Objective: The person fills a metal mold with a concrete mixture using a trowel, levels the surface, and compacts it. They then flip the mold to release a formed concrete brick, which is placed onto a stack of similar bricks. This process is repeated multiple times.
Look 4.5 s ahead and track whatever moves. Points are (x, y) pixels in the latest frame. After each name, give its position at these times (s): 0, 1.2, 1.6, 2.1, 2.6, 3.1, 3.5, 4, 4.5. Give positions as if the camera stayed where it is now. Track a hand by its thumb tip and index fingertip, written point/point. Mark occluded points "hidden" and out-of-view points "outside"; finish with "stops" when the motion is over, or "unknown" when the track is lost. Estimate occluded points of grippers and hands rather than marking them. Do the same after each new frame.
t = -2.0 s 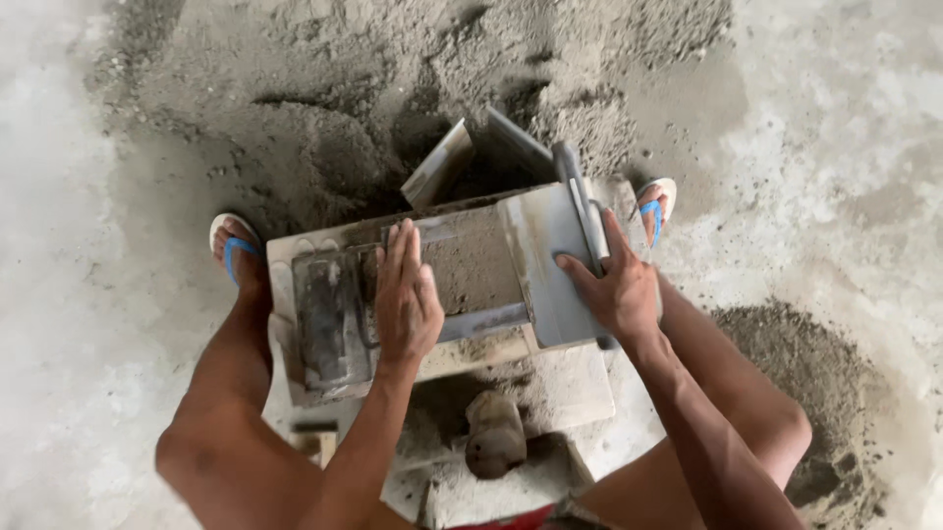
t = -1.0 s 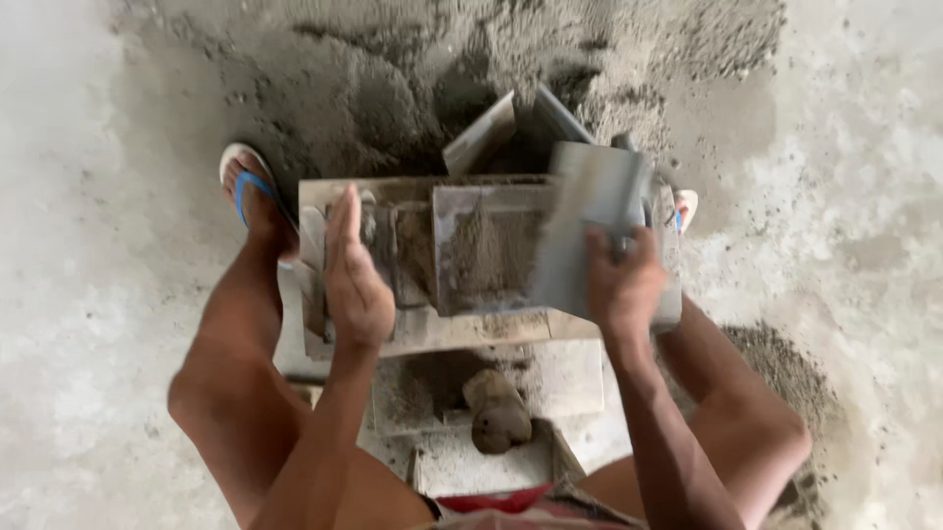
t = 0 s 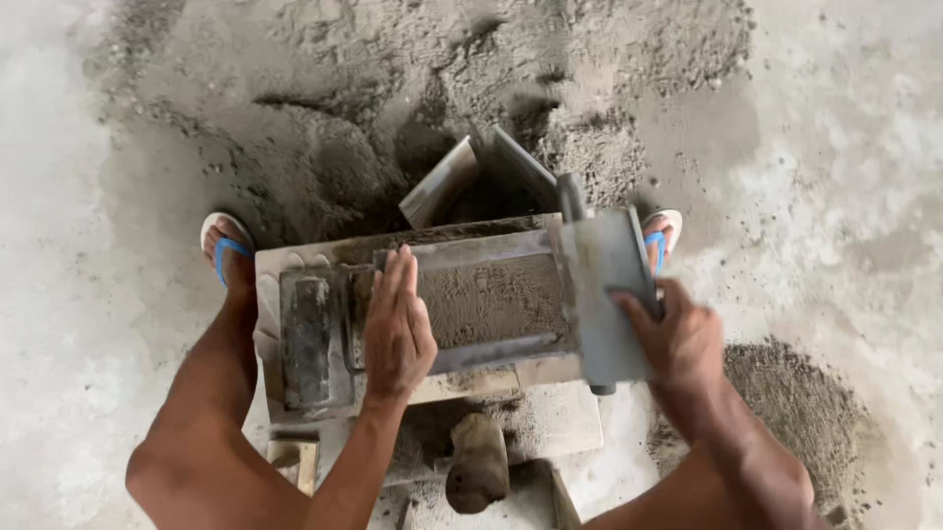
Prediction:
flat gray metal scraper: (609, 294) (933, 435) (865, 467) (802, 496) stops
dark rectangular press lid: (314, 339) (314, 339) (314, 339) (314, 339) (309, 325) (425, 284) (474, 286) (477, 277) (466, 288)
gray metal pipe: (581, 243) (581, 243) (581, 243) (581, 243) (581, 243) (582, 278) (573, 277) (595, 338) (549, 315)
left hand: (413, 299)/(414, 256) (894, 430)/(892, 403) (907, 440)/(910, 400) (420, 282)/(422, 230) (319, 313)/(261, 322) (432, 326)/(400, 287) (499, 319)/(475, 285) (530, 316)/(486, 258) (466, 346)/(432, 257)
right hand: (593, 290)/(627, 276) (933, 478)/outside (925, 437)/outside (460, 324)/(445, 261) (416, 365)/(400, 330) (609, 307)/(592, 319) (608, 299)/(596, 305) (621, 337)/(615, 320) (512, 353)/(526, 327)

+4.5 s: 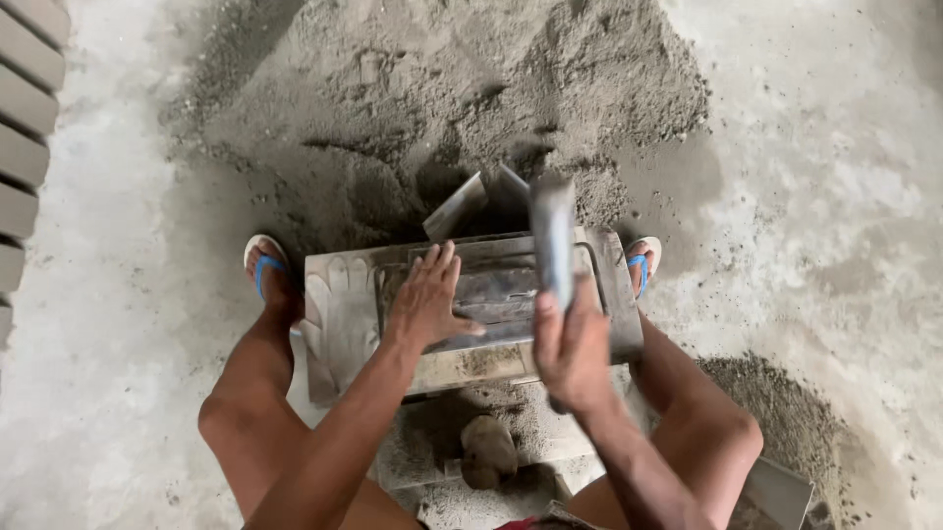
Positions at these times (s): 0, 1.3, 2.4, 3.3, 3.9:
metal brick mold with handles: (486, 291) (486, 291) (488, 309) (484, 290) (510, 468)
dark rectangular press lid: (483, 291) (493, 288) (488, 307) (484, 292) (507, 479)
gray metal pipe: (554, 280) (518, 341) (622, 300) (609, 284) (609, 284)
left hand: (486, 329)/(461, 258) (479, 328)/(457, 259) (386, 274)/(377, 286) (379, 302)/(383, 311) (400, 406)/(387, 417)
right hand: (529, 299)/(537, 286) (506, 308)/(509, 325) (606, 283)/(627, 303) (545, 207)/(541, 209) (613, 412)/(589, 435)

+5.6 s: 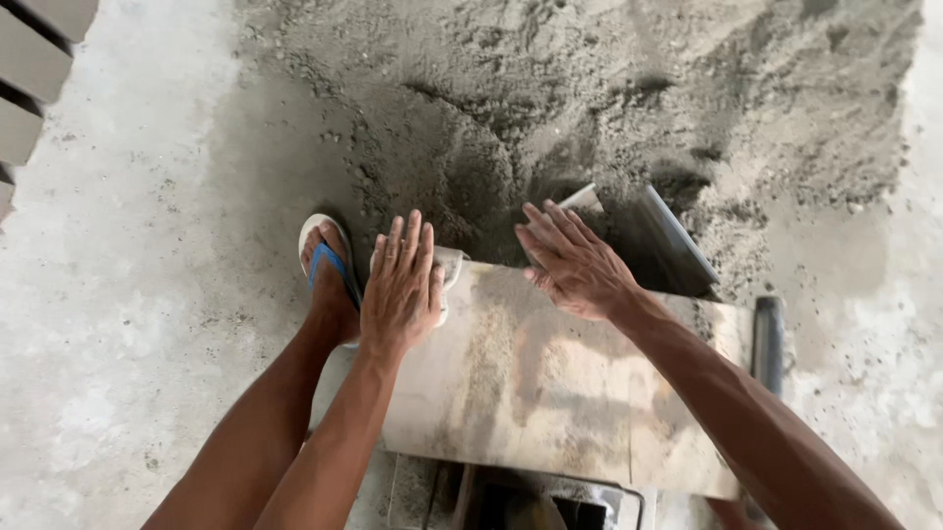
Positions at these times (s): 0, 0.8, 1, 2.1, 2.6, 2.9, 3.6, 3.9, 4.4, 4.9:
dark rectangular press lid: hidden outside outside (417, 339) stops
left hand: (440, 278)/(430, 236) outside outside (473, 421)/(430, 392) (476, 526)/(480, 509) (472, 500)/(481, 504) unknown
right hand: (524, 285)/(503, 246) outside outside (605, 461)/(581, 442) outside outside unknown

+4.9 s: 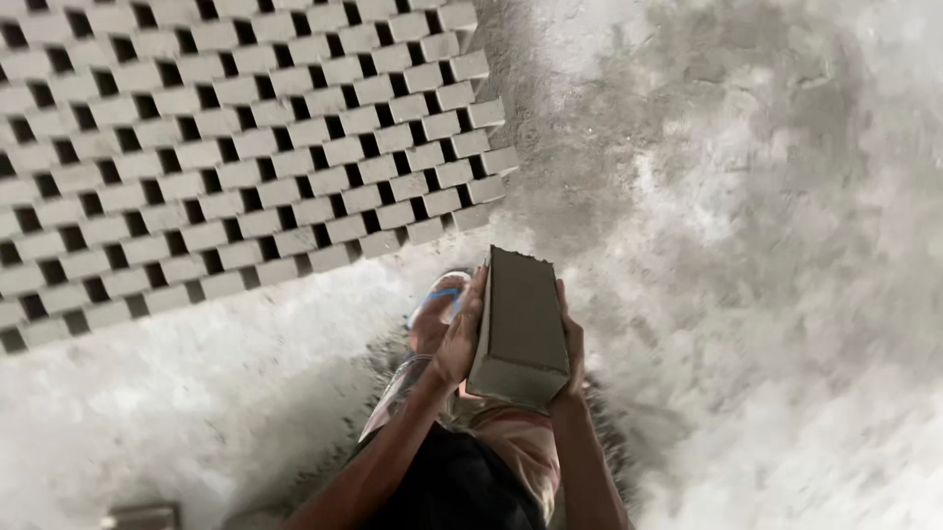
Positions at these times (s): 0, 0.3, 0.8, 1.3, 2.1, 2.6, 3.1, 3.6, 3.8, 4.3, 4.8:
fresh concrete brick: (520, 327) (590, 250) (537, 218) (519, 213) (520, 218) (518, 220) (518, 220) hidden hidden hidden hidden
black riveted base plate: hidden hidden hidden (539, 256) (538, 259) (580, 290) (393, 296) (194, 422) (164, 457) outside outside
left hand: (478, 305)/(485, 274) (544, 255)/(538, 227) (519, 233)/(514, 229) (498, 218)/(494, 213) (493, 237)/(489, 235) (535, 270)/(539, 263) (346, 409)/(366, 377) outside outside outside outside
right hand: (560, 312)/(561, 279) (617, 229)/(602, 207) (553, 209)/(541, 204) (521, 198)/(513, 199) (525, 229)/(518, 234) (562, 226)/(566, 222) (334, 290)/(336, 269) (50, 431)/(83, 417) outside/(15, 475) outside outside

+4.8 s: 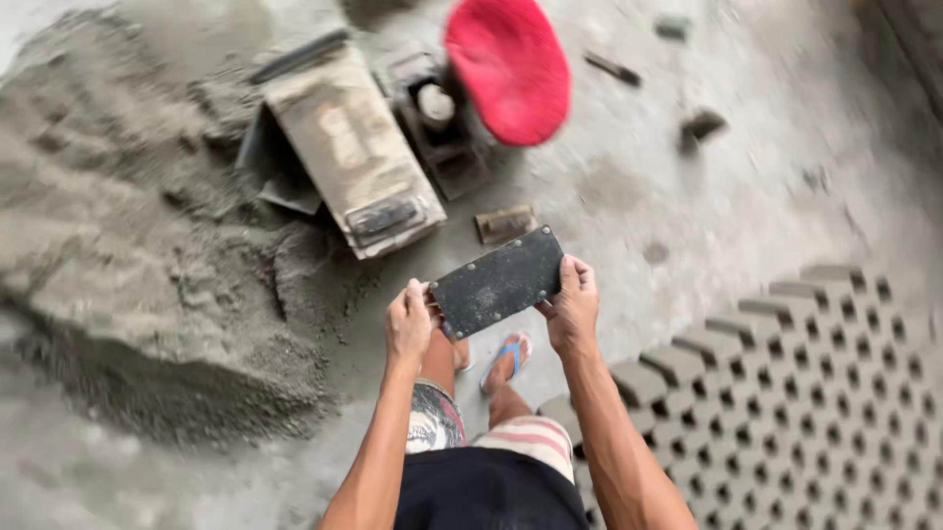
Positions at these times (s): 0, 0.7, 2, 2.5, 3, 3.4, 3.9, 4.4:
metal brick mold with handles: (430, 110) (430, 110) (430, 110) (430, 110) (430, 110) (430, 110) (436, 116) (428, 89)
black riveted base plate: (498, 283) (299, 126) (296, 140) (329, 132) stops
left hand: (405, 279)/(423, 287) (244, 168)/(268, 186) (295, 146)/(297, 178) (328, 152)/(333, 168) (341, 137)/(344, 138) (382, 121)/(382, 125) (440, 170)/(447, 180) (437, 165)/(453, 152)
right hand: (566, 259)/(564, 262) (299, 47)/(318, 58) (279, 110)/(264, 108) (310, 99)/(301, 100) (315, 91)/(318, 84) (358, 67)/(356, 76) (403, 66)/(393, 66) (376, 36)/(390, 24)

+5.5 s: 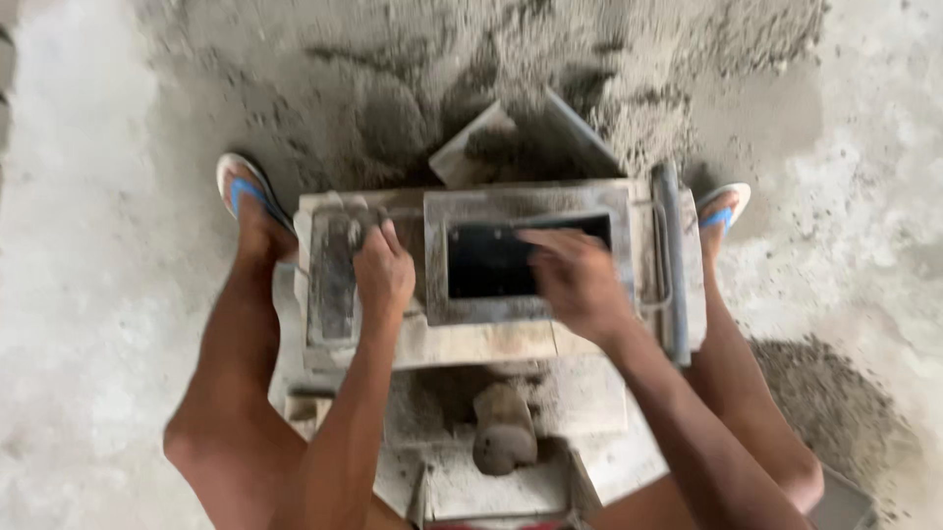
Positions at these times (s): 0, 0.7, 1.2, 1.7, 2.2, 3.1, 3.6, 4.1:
pale rectangular scoop plate: (471, 146) (471, 146) (483, 153) (518, 82) (543, 78) (590, 217) (573, 235) (575, 236)
gray rectangular scoop plate: (581, 134) (581, 134) (578, 138) (626, 128) (603, 313) (655, 286) stops
left hand: (387, 229)/(395, 256) (391, 229)/(397, 251) (473, 137)/(465, 138) (503, 102)/(496, 93) (507, 117)/(507, 103) (547, 246)/(554, 237) (531, 266)/(533, 256) (537, 261)/(541, 248)
right hand: (541, 259)/(519, 238) (474, 267)/(463, 236) (592, 125)/(595, 101) (635, 92)/(653, 67) (623, 277)/(644, 309) (671, 262)/(715, 227) (685, 261)/(717, 232) (686, 267)/(718, 230)

